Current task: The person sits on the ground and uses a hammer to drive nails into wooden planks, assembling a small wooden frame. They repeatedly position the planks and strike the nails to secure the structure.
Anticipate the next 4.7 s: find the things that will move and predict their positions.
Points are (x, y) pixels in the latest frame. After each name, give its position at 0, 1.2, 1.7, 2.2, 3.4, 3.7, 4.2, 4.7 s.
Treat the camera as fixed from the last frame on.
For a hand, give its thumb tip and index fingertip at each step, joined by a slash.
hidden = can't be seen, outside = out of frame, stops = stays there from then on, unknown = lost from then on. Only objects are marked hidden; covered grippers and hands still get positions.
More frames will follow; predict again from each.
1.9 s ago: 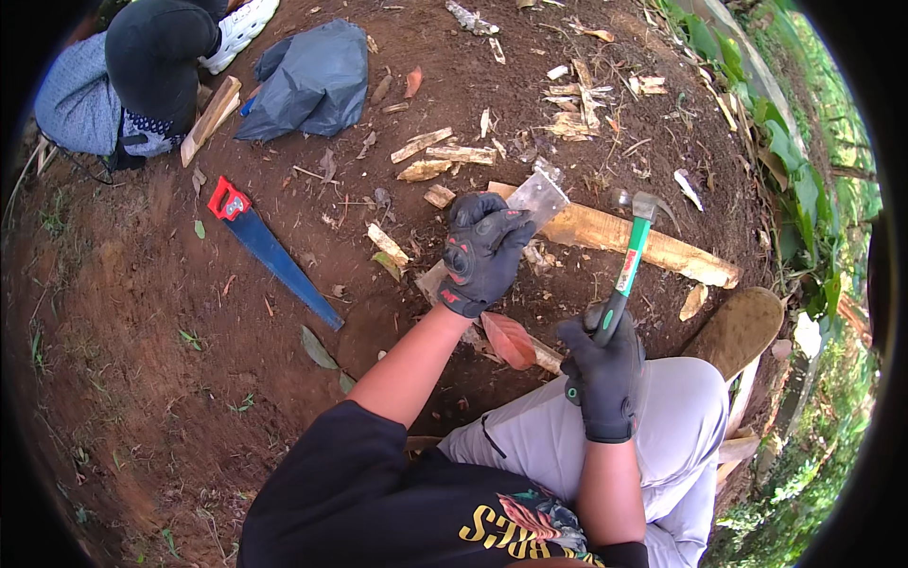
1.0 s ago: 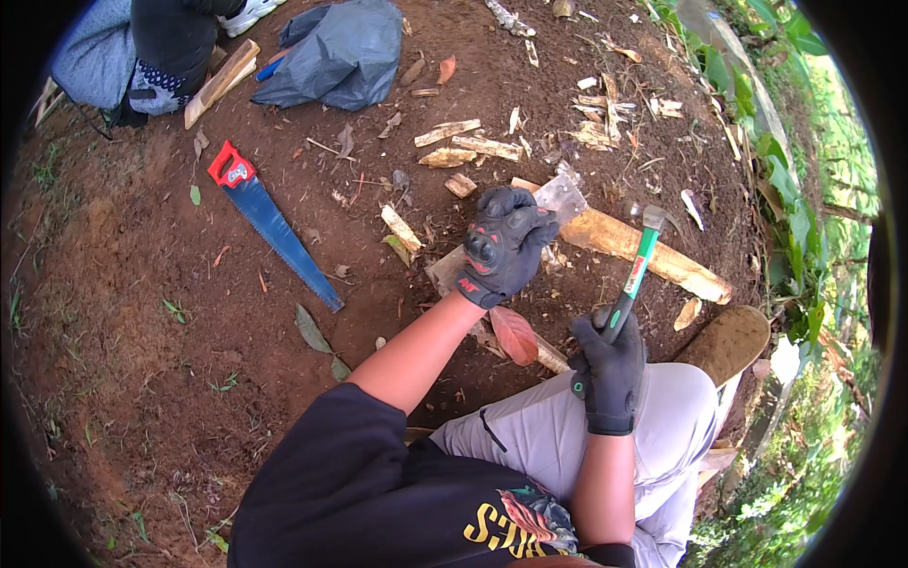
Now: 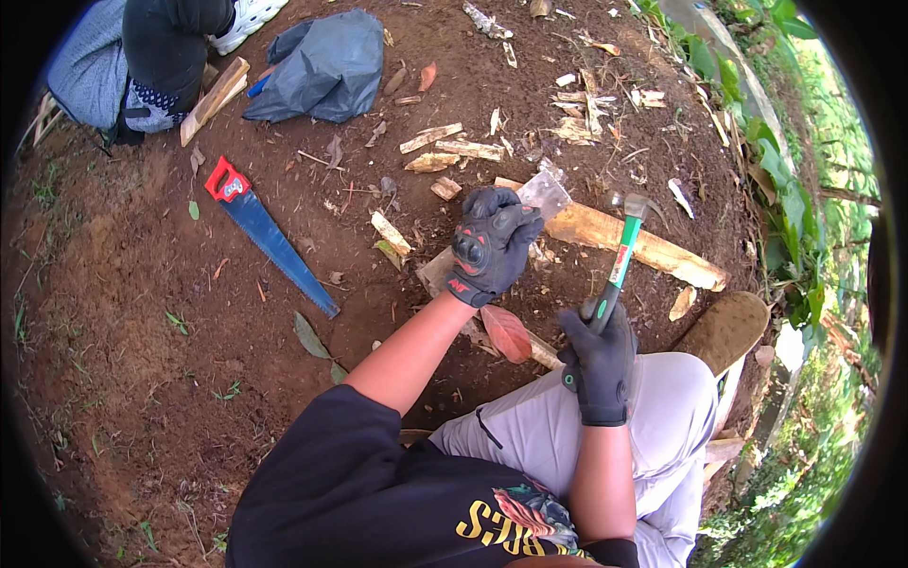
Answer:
green-handled claw hammer: (620, 264) (565, 264) (565, 255) (603, 241) (585, 231) (578, 239) (581, 222) (582, 240)
short grey plank with nails: (492, 234) (489, 225) (487, 222) (494, 221) (492, 203) (497, 207) stops
left hand: (533, 223)/(534, 215) (539, 206)/(534, 197) (541, 203)/(533, 194) (542, 202)/(533, 192) (504, 224)/(482, 177) (507, 230)/(486, 180) (510, 227)/(497, 181) (526, 228)/(515, 180)
right hand: (567, 313)/(587, 317) (559, 311)/(569, 318) (556, 301)/(565, 306) (579, 287)/(585, 289) (571, 281)/(580, 284) (570, 291)/(578, 293) (569, 284)/(577, 285) (572, 282)/(581, 283)

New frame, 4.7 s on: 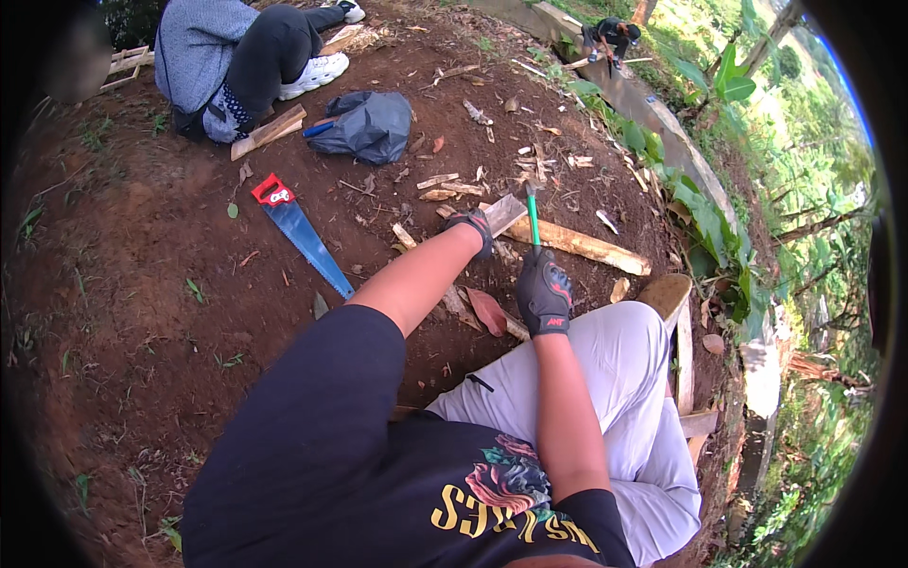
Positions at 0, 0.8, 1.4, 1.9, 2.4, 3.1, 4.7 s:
green-handled claw hammer: (535, 227) (558, 198) (537, 216) (554, 207) (534, 227) (545, 227) (697, 509)
short grey plank with nails: (482, 231) (479, 225) (481, 229) (478, 230) (481, 232) (483, 225) (734, 351)
left hand: (498, 243)/(490, 214) (493, 245)/(487, 217) (496, 244)/(489, 215) (481, 250)/(471, 223) (492, 246)/(486, 220) (492, 245)/(488, 212) (734, 373)/(732, 335)
right hand: (531, 252)/(538, 261) (536, 240)/(539, 246) (527, 246)/(533, 255) (534, 243)/(537, 252) (531, 252)/(536, 260) (529, 258)/(532, 266) (649, 514)/(646, 523)

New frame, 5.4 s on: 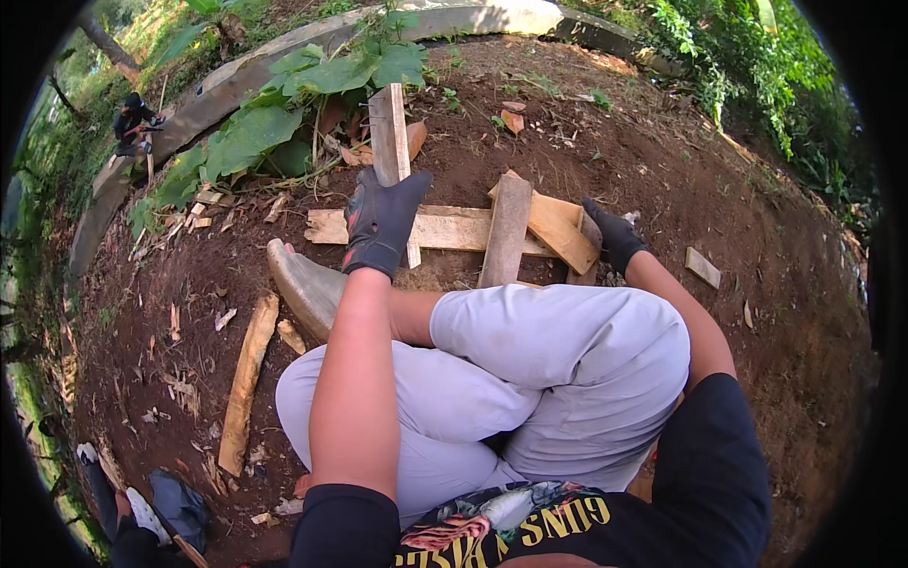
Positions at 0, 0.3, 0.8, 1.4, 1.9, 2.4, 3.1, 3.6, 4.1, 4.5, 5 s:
short grey plank with nails: (393, 170) (401, 173) (407, 177) (402, 188) (407, 194) (408, 191) (337, 158) (369, 193) (365, 191) (421, 197) (399, 209)
small wooden frame: (543, 234) (540, 233) (557, 228) (561, 220) (539, 230) (537, 226) (440, 207) stops
left hand: (426, 175)/(385, 175) (431, 178)/(387, 176) (437, 187)/(391, 181) (433, 196)/(389, 194) (438, 203)/(395, 194) (438, 202)/(396, 191) (384, 157)/(337, 160) (388, 207)/(354, 199) (392, 210)/(356, 193) (434, 219)/(416, 191) (409, 230)/(383, 206)
right hand: (587, 199)/(580, 217) (586, 205)/(596, 220) (591, 168)/(601, 184) (548, 142)/(541, 140) (512, 167)/(524, 164) (499, 185)/(519, 156) (415, 263)/(370, 236) (505, 229)/(526, 200) (500, 266)/(511, 261) stops

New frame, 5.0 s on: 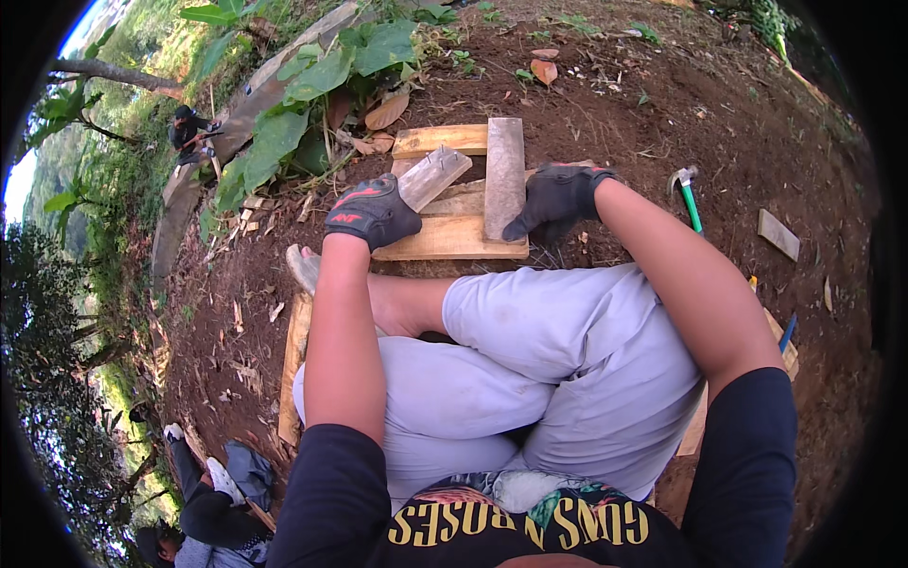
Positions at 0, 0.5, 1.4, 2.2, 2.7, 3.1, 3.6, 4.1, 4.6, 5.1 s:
green-handled claw hammer: (694, 210) (694, 210) (694, 210) (694, 210) (692, 214) (702, 214) (687, 180) (595, 151) (581, 143) (576, 159)
short grey plank with nails: (402, 197) (399, 187) (426, 169) (455, 199) (453, 195) (453, 198) (455, 187) (437, 174) (454, 187) (451, 192)
small wooden frame: (451, 189) (456, 190) (449, 177) (454, 171) stops
left hand: (411, 219)/(389, 196) (417, 201)/(400, 197) (440, 196)/(421, 164) (445, 214)/(447, 182) (446, 206)/(445, 181) (445, 206)/(444, 182) (440, 198)/(437, 182) (434, 199)/(439, 173) (443, 198)/(440, 174) (447, 201)/(443, 181)
right hand: (508, 242)/(531, 231) (499, 187)/(529, 193) (497, 158)/(521, 169) (707, 221)/(724, 220) (699, 261)/(709, 261) (713, 256)/(721, 248) (716, 218)/(692, 217) (594, 174)/(613, 188) (582, 165)/(604, 175) (611, 190)/(620, 187)

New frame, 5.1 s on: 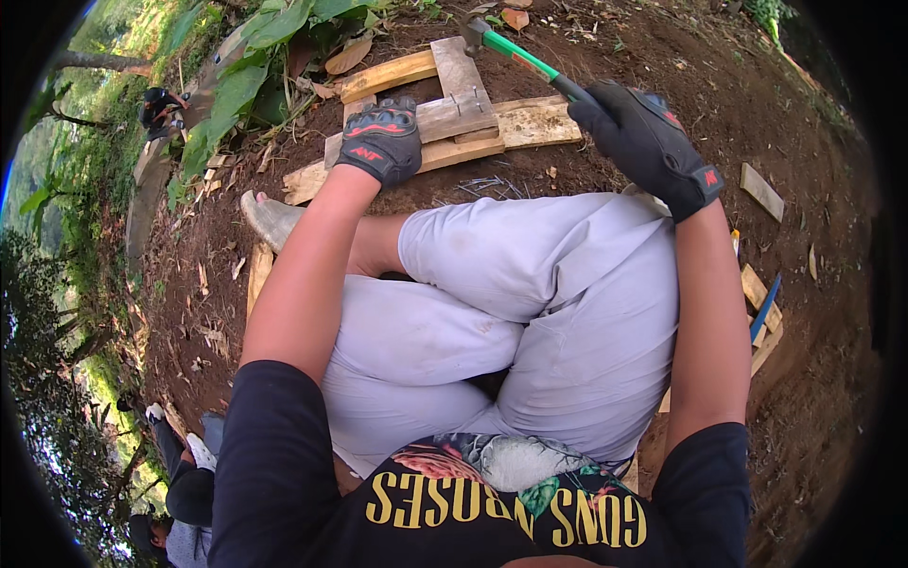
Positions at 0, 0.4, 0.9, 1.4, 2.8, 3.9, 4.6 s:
green-handled claw hammer: (535, 65) (536, 97) (575, 80) (538, 75) (552, 77) stops
left hand: (407, 136)/(403, 116) (416, 138)/(411, 113) (440, 169)/(410, 115) (441, 167)/(409, 117) (450, 148)/(410, 105) stops
right hand: (580, 111)/(591, 113) (612, 154)/(616, 137) (584, 144)/(605, 123) (564, 130)/(591, 115) (559, 127)/(587, 114) stops

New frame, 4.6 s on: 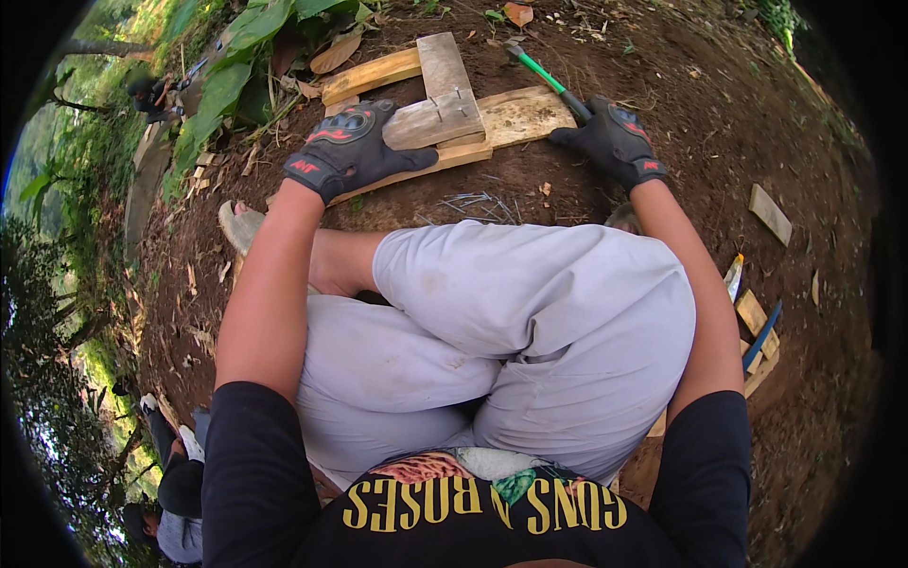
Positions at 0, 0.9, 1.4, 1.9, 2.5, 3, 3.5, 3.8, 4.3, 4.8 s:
green-handled claw hammer: (549, 81) (550, 78) (548, 77) (552, 81) (550, 78) (550, 77) (552, 79) (556, 80) (475, 72) (461, 72)
short grey plank with nails: (399, 129) (395, 132) (393, 132) (393, 135) (393, 133) (392, 135) (393, 134) (392, 140) (394, 146) (395, 148)
left hand: (432, 159)/(397, 116) (427, 108)/(394, 111) (414, 105)/(404, 112) (429, 101)/(395, 114) (430, 98)/(391, 116) (435, 97)/(399, 120) (434, 96)/(400, 120) (432, 99)/(399, 127) (431, 104)/(403, 134) (432, 110)/(402, 135)
right hand: (556, 138)/(587, 115) (557, 136)/(591, 121) (556, 137)/(589, 121) (557, 139)/(589, 122) (558, 138)/(589, 121) (558, 137)/(589, 118) (560, 136)/(590, 119) (564, 138)/(596, 125) (475, 164)/(500, 106) (466, 156)/(476, 102)

